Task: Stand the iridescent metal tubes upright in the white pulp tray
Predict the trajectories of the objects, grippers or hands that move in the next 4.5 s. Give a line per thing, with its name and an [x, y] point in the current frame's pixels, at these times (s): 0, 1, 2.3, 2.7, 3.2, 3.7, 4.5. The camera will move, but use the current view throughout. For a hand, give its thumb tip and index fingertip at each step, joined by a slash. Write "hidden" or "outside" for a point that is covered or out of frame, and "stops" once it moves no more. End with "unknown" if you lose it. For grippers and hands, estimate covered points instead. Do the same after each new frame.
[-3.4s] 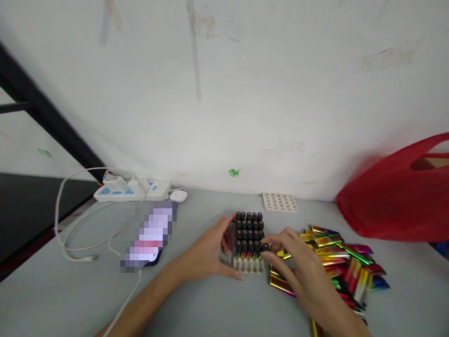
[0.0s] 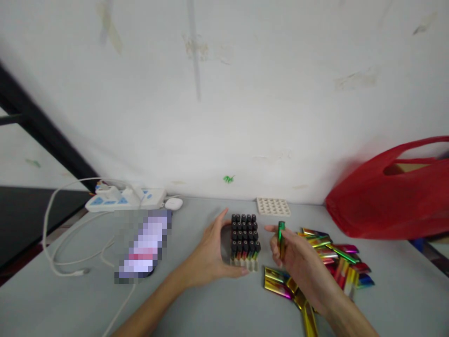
right hand: [280, 229]/[270, 233] [280, 214]/[281, 245] [279, 217]/[282, 249] [272, 223]/[281, 252] [269, 226]/[277, 253] [274, 221]/[276, 251] [274, 220]/[272, 247]

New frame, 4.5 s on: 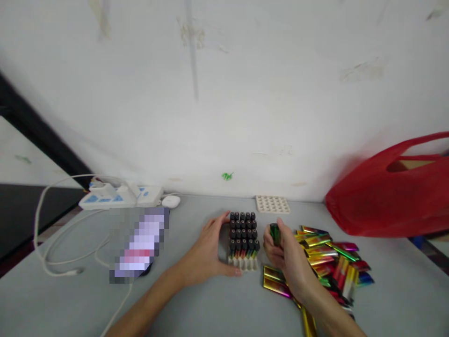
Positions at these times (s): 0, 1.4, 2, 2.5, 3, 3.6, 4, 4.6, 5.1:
green and gold metal tube: [276, 234] [235, 262] [234, 260] stops
silver and gold metal tube: hidden [283, 241] [283, 241] [283, 241] [280, 243] [273, 232] [263, 232] [263, 257] [266, 258]
right hand: [273, 218]/[271, 245] [234, 278]/[233, 269] [238, 274]/[229, 260] [246, 261]/[238, 248] [286, 245]/[277, 238] [272, 232]/[270, 230] [265, 234]/[265, 236] [264, 248]/[260, 244] [265, 260]/[263, 255]

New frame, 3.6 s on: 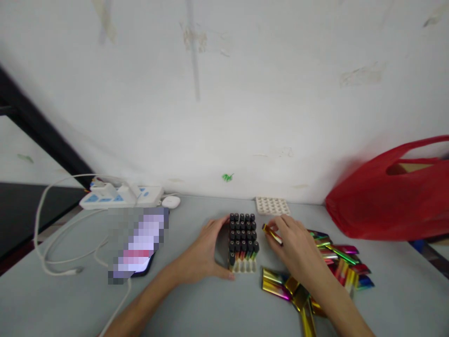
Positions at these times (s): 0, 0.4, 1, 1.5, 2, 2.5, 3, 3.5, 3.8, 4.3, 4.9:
silver and gold metal tube: [272, 234] [263, 233] [262, 259] [266, 260] [266, 234] [272, 221] [280, 220] [279, 224] [278, 226] stops
right hand: [272, 234]/[270, 231] [265, 236]/[265, 238] [263, 249]/[260, 246] [264, 262]/[262, 257] [263, 237]/[263, 242] [276, 215]/[274, 218] [281, 222]/[277, 216] [277, 218]/[269, 225] [275, 217]/[265, 223] [281, 214]/[284, 242] [279, 215]/[282, 244]

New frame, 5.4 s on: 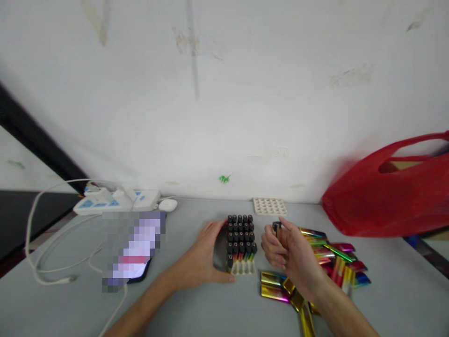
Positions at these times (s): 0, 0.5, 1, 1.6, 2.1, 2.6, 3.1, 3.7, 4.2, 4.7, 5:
silver and gold metal tube: [276, 228] [277, 231] [277, 231] [277, 231] [277, 233] [279, 235] [273, 231] [243, 267] [241, 271] [236, 262] [236, 262]
right hand: [274, 217]/[278, 246] [273, 219]/[284, 250] [273, 223]/[283, 250] [272, 222]/[284, 248] [272, 225]/[282, 249] [280, 214]/[266, 228] [271, 222]/[264, 222] [243, 273]/[237, 261] [239, 280]/[235, 267] [241, 265]/[242, 259] [258, 276]/[265, 280]

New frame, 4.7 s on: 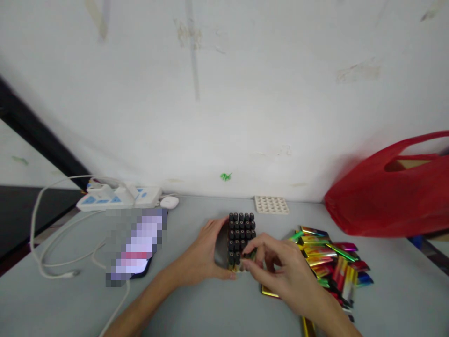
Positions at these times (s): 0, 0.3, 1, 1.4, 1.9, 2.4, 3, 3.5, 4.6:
magenta and gold metal tube: [270, 292] [270, 292] [268, 297] [251, 305] [270, 220] [279, 225] [279, 222] [278, 228] [275, 239]
right hand: [242, 262]/[243, 256] [259, 273]/[266, 278] [266, 307]/[266, 301] [246, 302]/[258, 284] [277, 227]/[264, 216] [281, 215]/[275, 220] [281, 214]/[281, 228] [277, 224]/[277, 239] [267, 227]/[278, 253]

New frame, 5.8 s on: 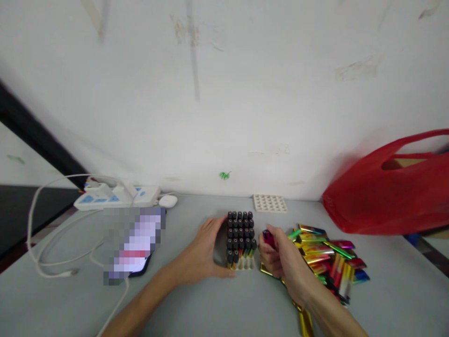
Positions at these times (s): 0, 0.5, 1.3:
magenta and gold metal tube: [269, 239] [273, 230] [243, 263]
right hand: [262, 226]/[271, 252] [274, 215]/[260, 220] [239, 270]/[238, 259]

